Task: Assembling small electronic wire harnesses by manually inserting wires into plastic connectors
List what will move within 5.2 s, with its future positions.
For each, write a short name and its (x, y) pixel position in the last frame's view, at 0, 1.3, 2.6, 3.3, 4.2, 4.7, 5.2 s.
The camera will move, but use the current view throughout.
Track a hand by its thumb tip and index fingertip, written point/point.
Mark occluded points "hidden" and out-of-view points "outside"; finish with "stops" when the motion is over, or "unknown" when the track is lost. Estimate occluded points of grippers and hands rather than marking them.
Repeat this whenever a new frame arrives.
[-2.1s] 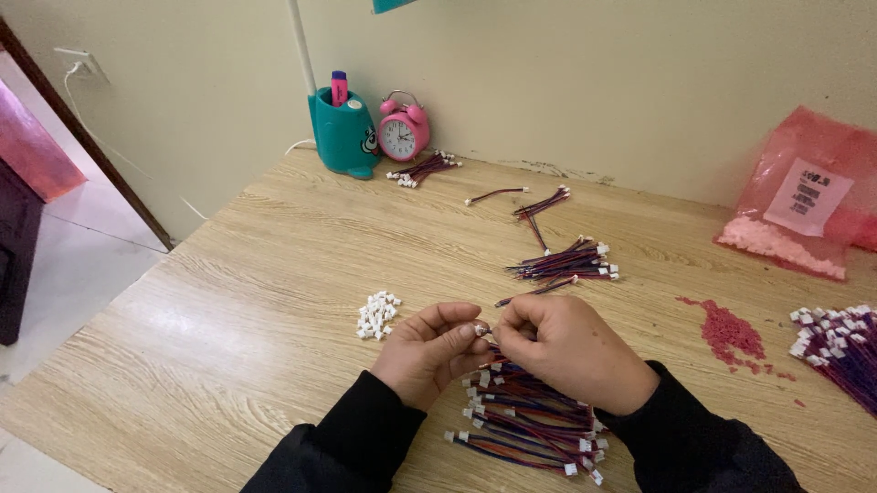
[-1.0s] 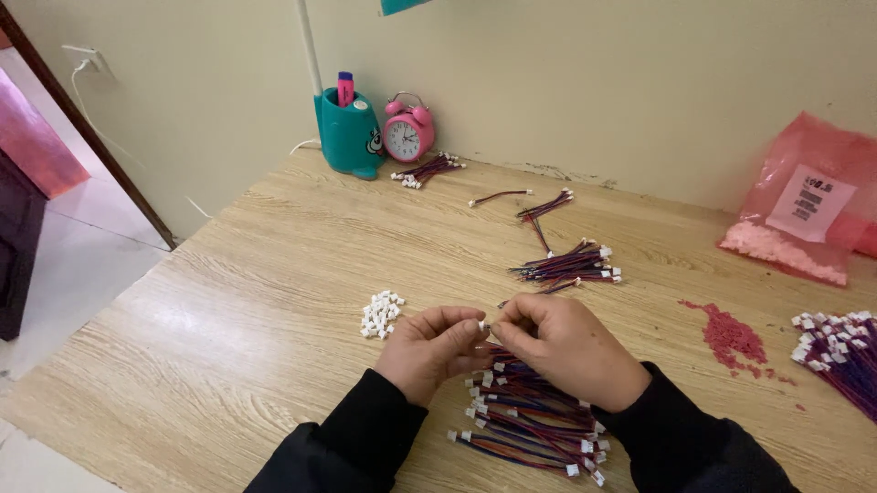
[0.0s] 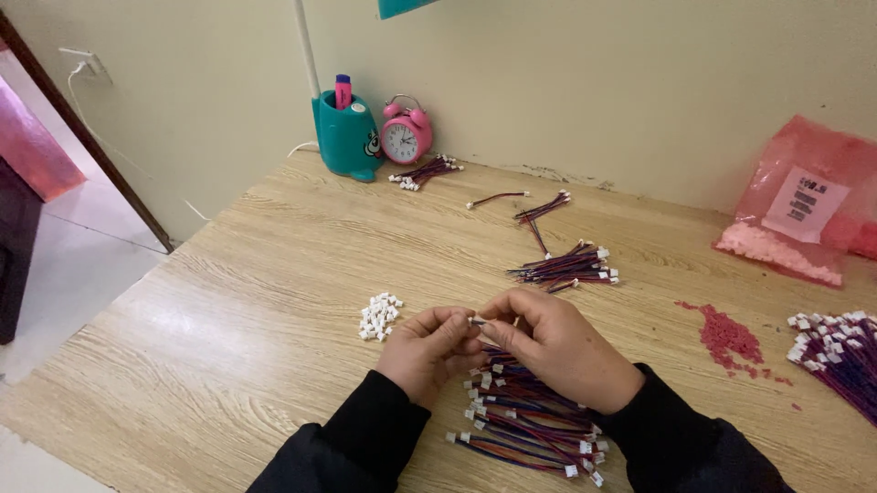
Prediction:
short multicolored wire harness: (556, 288) (556, 288) (542, 293) (545, 290) (567, 317) (580, 327) (596, 356)
left hand: (462, 320)/(467, 318) (465, 325)/(471, 320) (491, 346)/(492, 341) (488, 341)/(490, 349) (531, 308)/(535, 310) (522, 312)/(522, 325) (526, 326)/(525, 340)
right hand: (486, 327)/(482, 325) (498, 330)/(506, 334) (564, 279)/(562, 275) (572, 293)/(575, 291) (540, 309)/(536, 299) (553, 298)/(537, 269) (554, 318)/(545, 293)

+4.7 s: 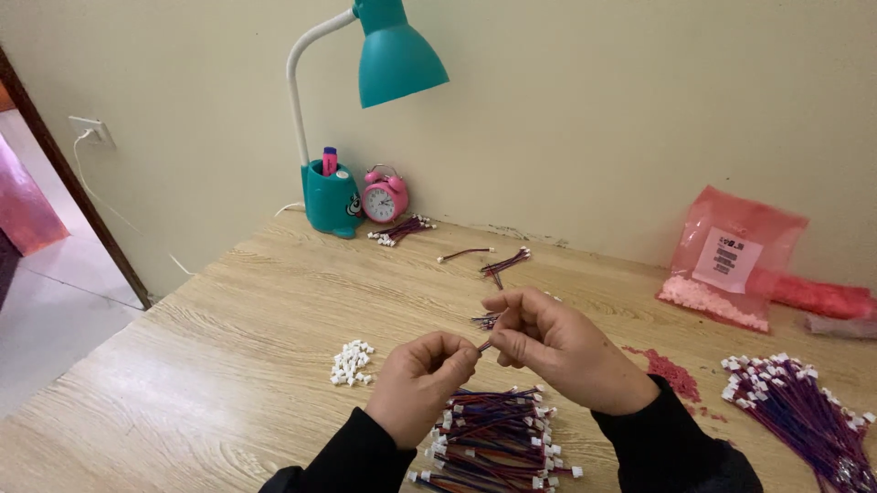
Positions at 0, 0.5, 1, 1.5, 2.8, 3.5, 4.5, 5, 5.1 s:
short multicolored wire harness: (486, 344) (492, 360) (485, 362) (469, 353) (468, 352) (464, 357) (454, 358) stops
left hand: (473, 350)/(474, 362) (477, 364)/(477, 376) (454, 369)/(454, 383) (435, 349)/(447, 355) (436, 354)/(448, 355) (438, 354)/(441, 362) stops
right hand: (496, 336)/(484, 312) (496, 353)/(489, 331) (484, 358)/(489, 336) (481, 353)/(486, 360) (485, 350)/(497, 368) (479, 356)/(490, 372) (467, 357)/(471, 366) stops

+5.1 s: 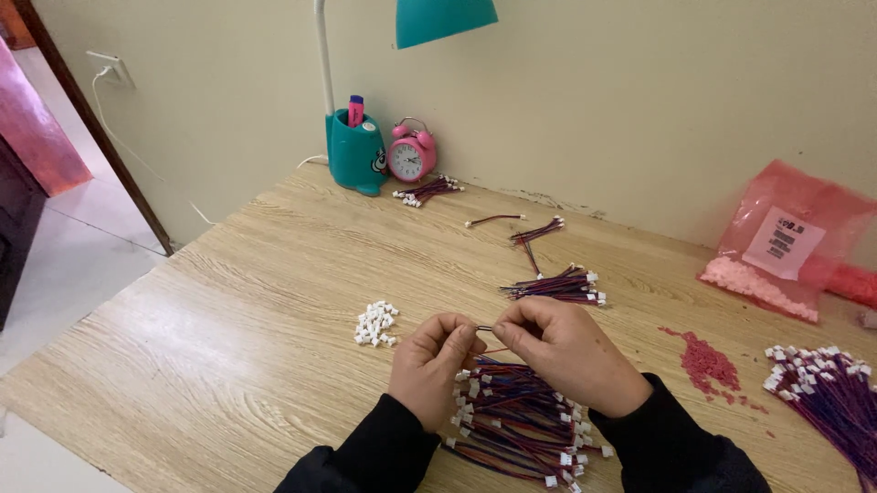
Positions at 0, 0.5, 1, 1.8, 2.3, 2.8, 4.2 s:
left hand: (469, 327)/(474, 331) (471, 327)/(472, 327) (471, 328)/(471, 334) (471, 326)/(476, 340) (473, 331)/(477, 335) (359, 311)/(362, 299) (465, 318)/(470, 317)

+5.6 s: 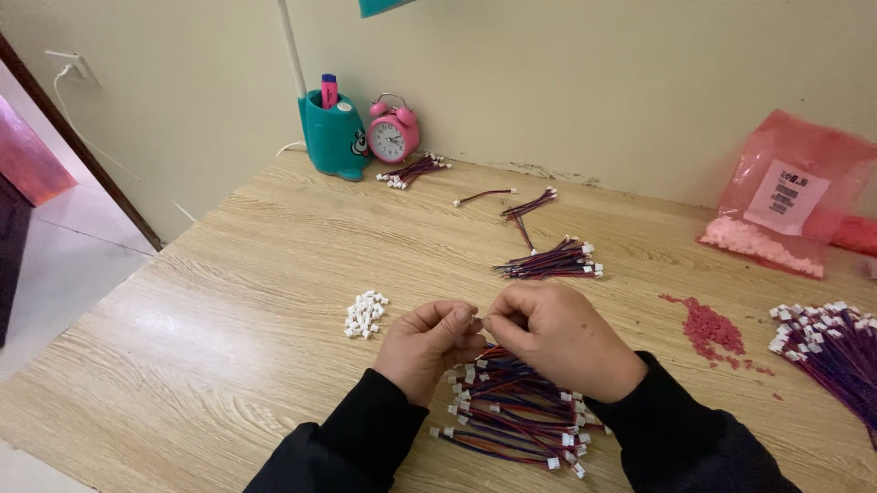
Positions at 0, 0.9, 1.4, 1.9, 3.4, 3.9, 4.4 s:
small white plastic connector: (476, 318) (459, 310) (460, 313) (460, 313) hidden hidden hidden
left hand: (464, 312)/(469, 312) (451, 304)/(451, 298) (454, 308)/(454, 298) (453, 308)/(453, 299) (488, 335)/(482, 352) (483, 326)/(483, 334) (456, 307)/(456, 288)
right hand: (490, 320)/(503, 334) (485, 323)/(488, 326) (489, 320)/(496, 325) (487, 323)/(497, 326) (596, 261)/(594, 258) (531, 243)/(547, 243) (551, 252)/(559, 248)

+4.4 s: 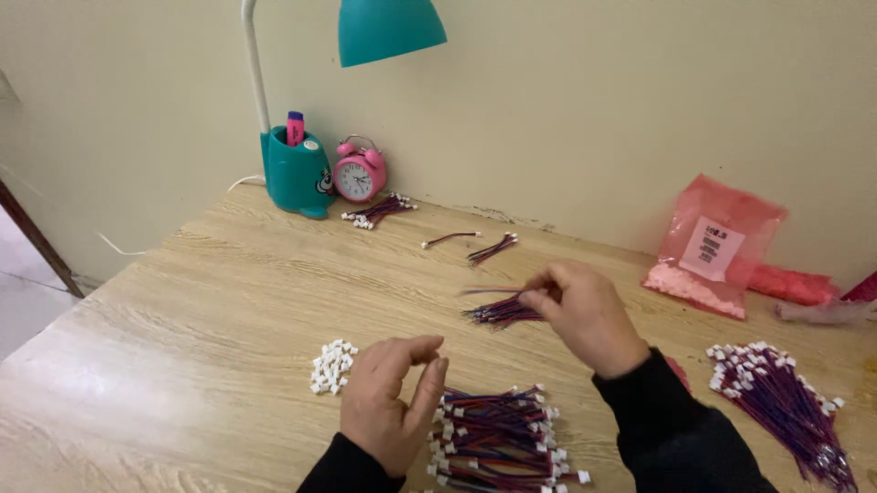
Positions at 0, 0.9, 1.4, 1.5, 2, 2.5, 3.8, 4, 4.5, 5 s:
short multicolored wire harness: (504, 289) (481, 377) (474, 382) (463, 395) (467, 373) (466, 378) stops
left hand: (440, 363)/(438, 342) (442, 373)/(443, 387) (438, 375)/(441, 385) (448, 378)/(446, 387) (434, 357)/(443, 360) stops
right hand: (523, 300)/(530, 296) (487, 364)/(482, 355) (465, 378)/(468, 359) (460, 386)/(460, 384) (472, 363)/(481, 377) (468, 366)/(481, 386) (467, 369)/(474, 385) stops

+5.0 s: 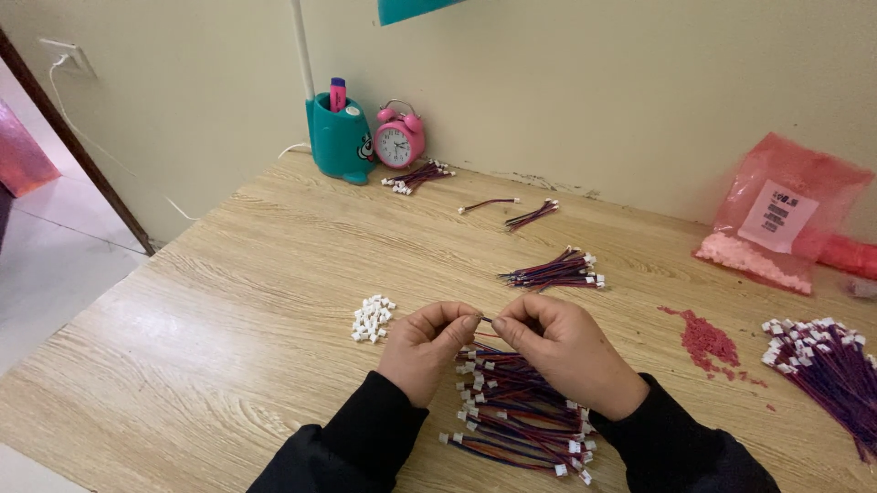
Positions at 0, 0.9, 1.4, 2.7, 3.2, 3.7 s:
left hand: (475, 320)/(478, 321) (472, 320)/(475, 322) (475, 319)/(482, 319) (389, 330)/(387, 326) (435, 303)/(434, 306) (463, 319)/(470, 320)
right hand: (497, 322)/(503, 337) (491, 328)/(495, 339) (497, 323)/(500, 336) (493, 337)/(500, 355) stops

